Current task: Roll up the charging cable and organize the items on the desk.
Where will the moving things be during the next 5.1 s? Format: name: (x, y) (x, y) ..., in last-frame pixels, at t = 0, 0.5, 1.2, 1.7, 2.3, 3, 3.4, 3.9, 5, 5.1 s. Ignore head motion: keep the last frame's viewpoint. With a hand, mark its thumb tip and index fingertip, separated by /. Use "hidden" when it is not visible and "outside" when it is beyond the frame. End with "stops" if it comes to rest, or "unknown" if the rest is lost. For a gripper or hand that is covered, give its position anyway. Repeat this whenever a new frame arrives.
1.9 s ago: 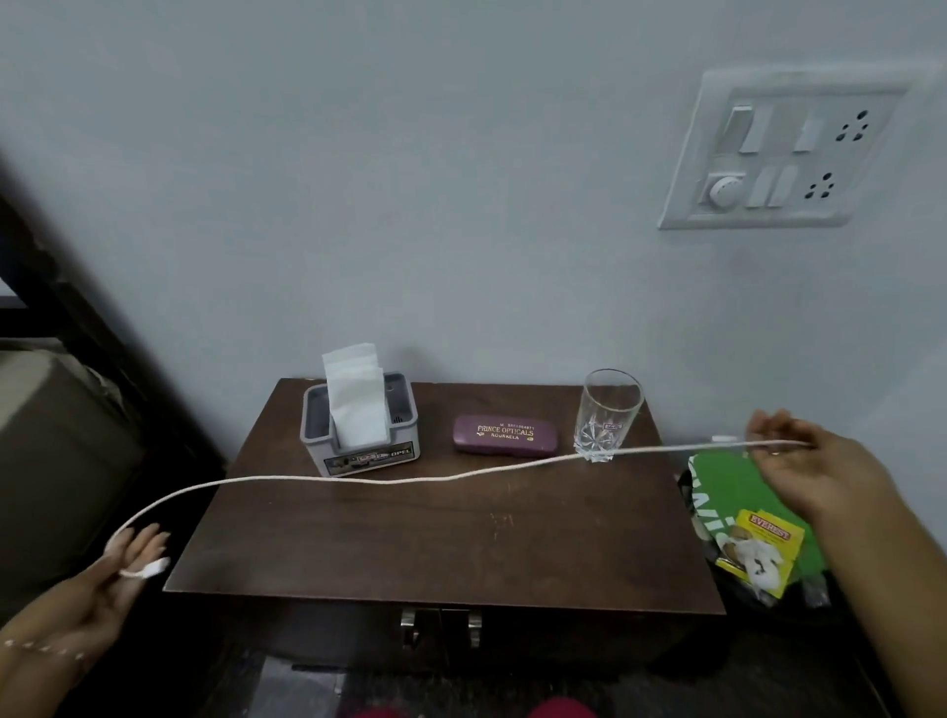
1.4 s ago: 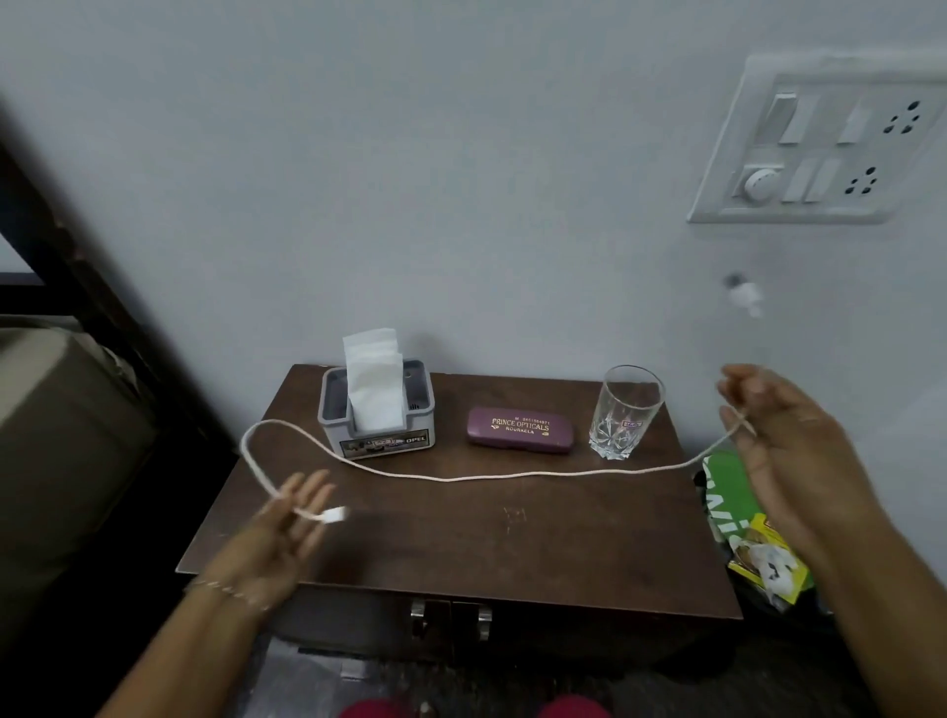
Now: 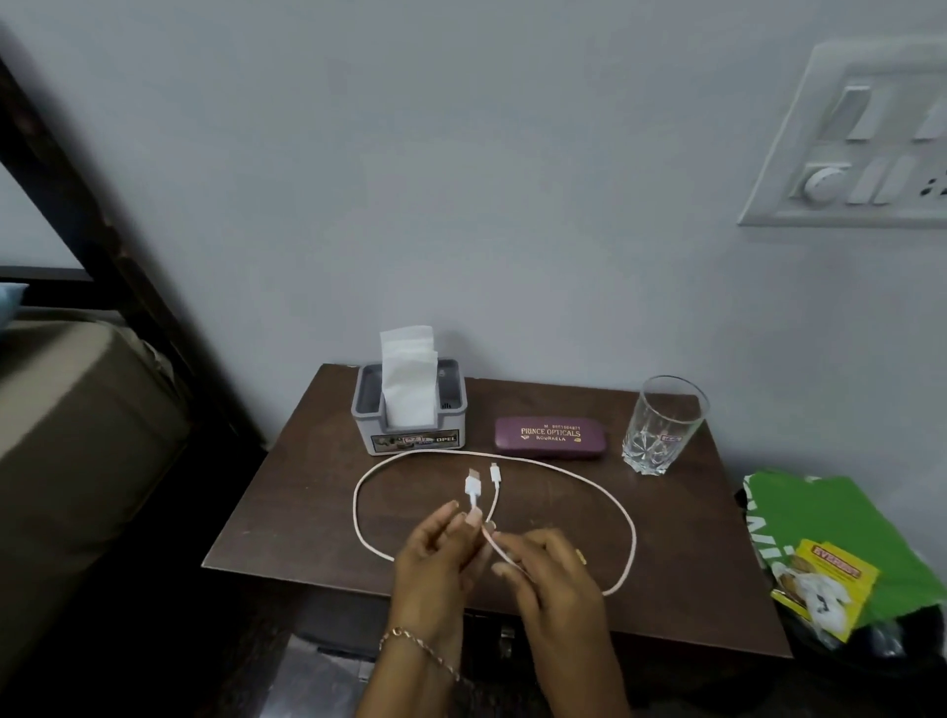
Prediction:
white charging cable: (491, 511) (495, 527) (491, 530) (494, 532) (477, 509) (467, 524) (476, 497) (475, 522) (481, 517) (482, 517)
left hand: (479, 515)/(467, 497) (477, 494)/(487, 477) (542, 537)/(543, 539) (547, 539)/(563, 536) (553, 533)/(562, 527) (504, 497)/(512, 531) (456, 473)/(478, 479) (489, 492)/(509, 517) (476, 500)/(483, 501) (470, 509)/(453, 498)
right hand: (501, 561)/(487, 529) (577, 584)/(590, 586) (573, 560)/(561, 551) (568, 556)/(550, 548) (525, 567)/(527, 534) (537, 509)/(506, 483) (548, 479)/(541, 442) (544, 489)/(527, 485) (507, 504)/(501, 482) (482, 525)/(483, 488)

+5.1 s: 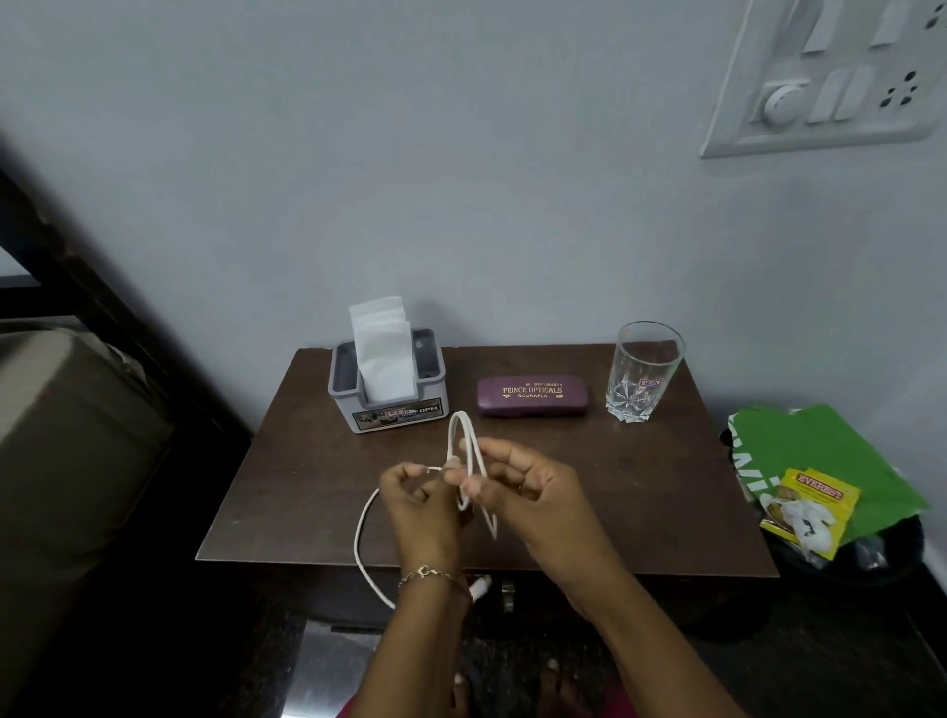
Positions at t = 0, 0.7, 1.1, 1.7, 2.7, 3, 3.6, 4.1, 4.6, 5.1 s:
white charging cable: (462, 477) (523, 469) (528, 466) (459, 444) (515, 495) (512, 495) (516, 481) (442, 470) (494, 481) (510, 471)
left hand: (451, 472)/(432, 462) (531, 461)/(531, 473) (546, 462)/(565, 483) (412, 428)/(432, 450) (494, 468)/(490, 477) (485, 466)/(478, 442) (490, 459)/(499, 485) (414, 459)/(429, 478) (467, 468)/(477, 490) (476, 440)/(495, 458)
right hand: (459, 482)/(458, 447) (540, 417)/(509, 403) (558, 422)/(524, 455) (460, 526)/(472, 522) (534, 458)/(515, 444) (517, 456)/(500, 448) (523, 438)/(527, 433) (519, 520)/(522, 518) (510, 475)/(520, 453) (528, 465)/(536, 426)

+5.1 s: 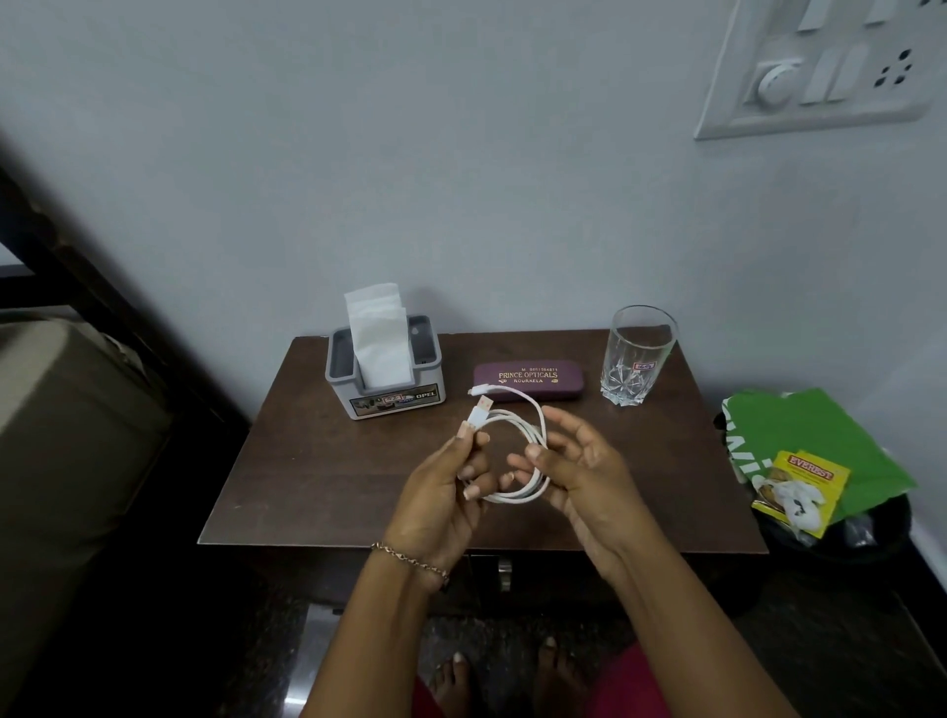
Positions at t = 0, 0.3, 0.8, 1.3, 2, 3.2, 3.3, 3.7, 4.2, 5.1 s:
white charging cable: (506, 453) (507, 459) (497, 465) (494, 461) (507, 499) (473, 456) (474, 462) (508, 467) (529, 478) (531, 498)
left hand: (473, 423)/(492, 441) (459, 419)/(474, 443) (452, 424)/(466, 448) (445, 422)/(461, 445) (483, 445)/(505, 471) (419, 424)/(438, 435) (421, 426)/(437, 438) (468, 423)/(480, 440) (496, 433)/(515, 445) (512, 444)/(516, 468)
right hand: (524, 447)/(532, 409) (559, 433)/(552, 422) (531, 440)/(526, 439) (557, 419)/(549, 404) (504, 456)/(495, 450) (533, 438)/(531, 434) (524, 455)/(521, 458) (522, 438)/(534, 445) (528, 433)/(514, 435) (545, 460)/(528, 436)

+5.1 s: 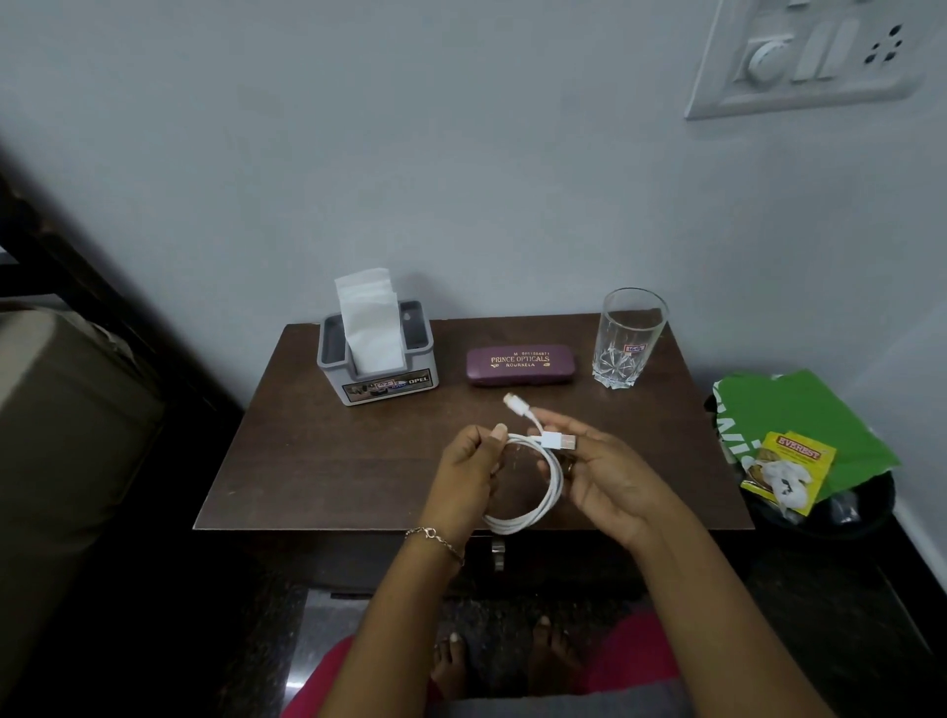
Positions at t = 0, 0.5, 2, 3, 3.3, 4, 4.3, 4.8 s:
white charging cable: (522, 478) (511, 468) (537, 484) (536, 494) (535, 501) (515, 482) (509, 465) (503, 460)
left hand: (503, 426)/(507, 449) (481, 416)/(485, 431) (521, 456)/(497, 449) (541, 468)/(530, 457) (542, 475)/(527, 470) (499, 447)/(499, 466) (489, 422)/(486, 428) (479, 429)/(491, 414)
right hand: (536, 441)/(519, 418) (522, 426)/(520, 399) (537, 422)/(532, 424) (544, 390)/(520, 431) (560, 390)/(525, 437) (519, 424)/(514, 411) (515, 418)/(506, 392) (522, 421)/(507, 413)

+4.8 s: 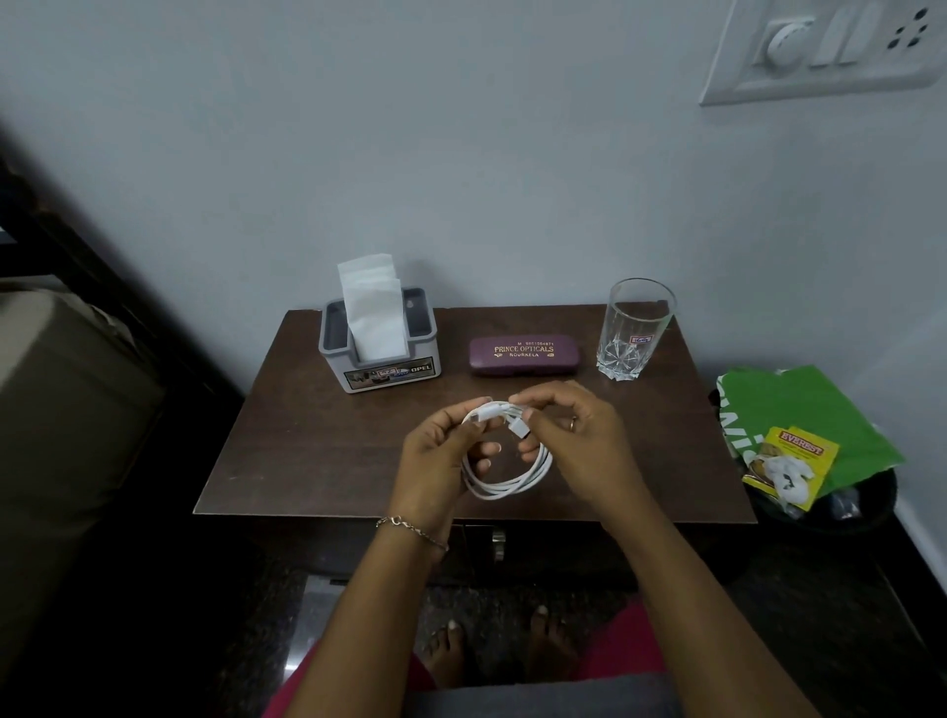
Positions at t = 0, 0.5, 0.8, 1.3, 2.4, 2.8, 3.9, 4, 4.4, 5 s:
white charging cable: (506, 450) (513, 460) (508, 473) (504, 459) (494, 440) (506, 440) (496, 446) (499, 450) stops
left hand: (482, 418)/(495, 404) (496, 423)/(509, 415) (500, 450)/(505, 431) (485, 424)/(482, 405) (475, 401)/(490, 402) (483, 396)/(500, 400) (468, 400)/(482, 422) (471, 401)/(486, 420) (489, 422)/(495, 418) (494, 428)/(494, 421)
right hand: (526, 411)/(511, 402) (507, 422)/(519, 413) (501, 435)/(521, 405) (522, 418)/(516, 407) (533, 412)/(527, 412) (523, 422)/(514, 429) (499, 435)/(514, 418) (497, 435)/(526, 402) (534, 399)/(517, 407) (524, 417)/(522, 423)

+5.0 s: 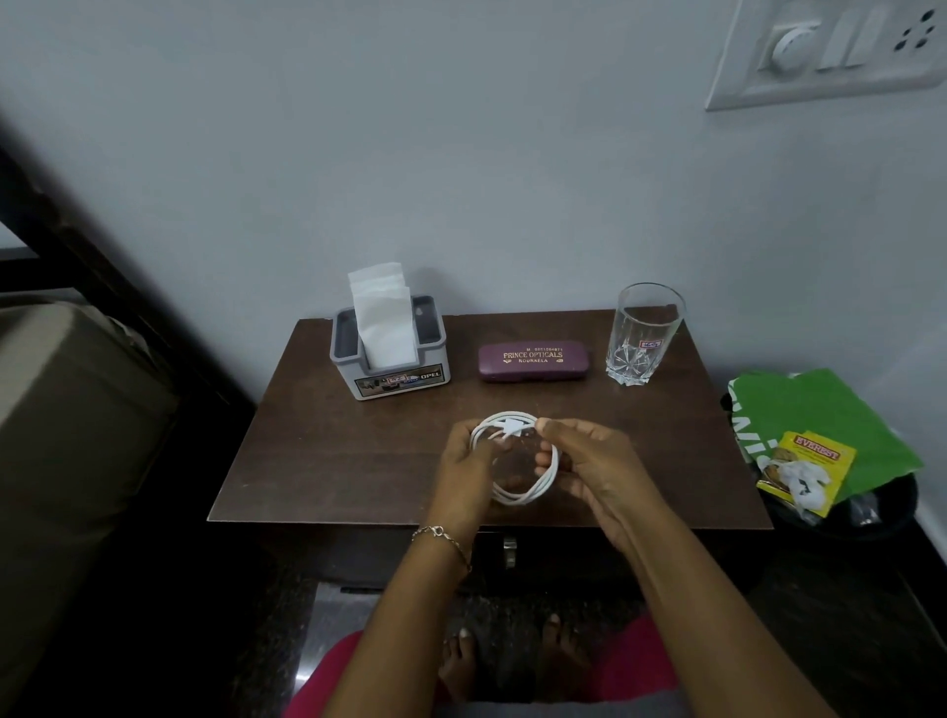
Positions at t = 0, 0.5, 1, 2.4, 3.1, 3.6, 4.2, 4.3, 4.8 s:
white charging cable: (513, 457) (510, 451) (454, 446) (399, 452) stops
clear drinking glass: (642, 335) (642, 335) (642, 335) (642, 335) (642, 335) (642, 335) (642, 335) (644, 334) (622, 361)
left hand: (505, 434)/(506, 427) (483, 440)/(484, 425) (438, 437)/(434, 425) (362, 403)/(360, 345) (432, 382)/(440, 351) (488, 369)/(467, 339) (586, 379)/(586, 320) (597, 385)/(591, 329) (592, 408)/(607, 364)
right hand: (536, 423)/(534, 429) (540, 431)/(538, 427) (486, 433)/(479, 426) (439, 392)/(451, 351) (527, 377)/(553, 359) (551, 367)/(579, 347) (610, 386)/(680, 358) (610, 386)/(670, 338) (604, 410)/(629, 369)

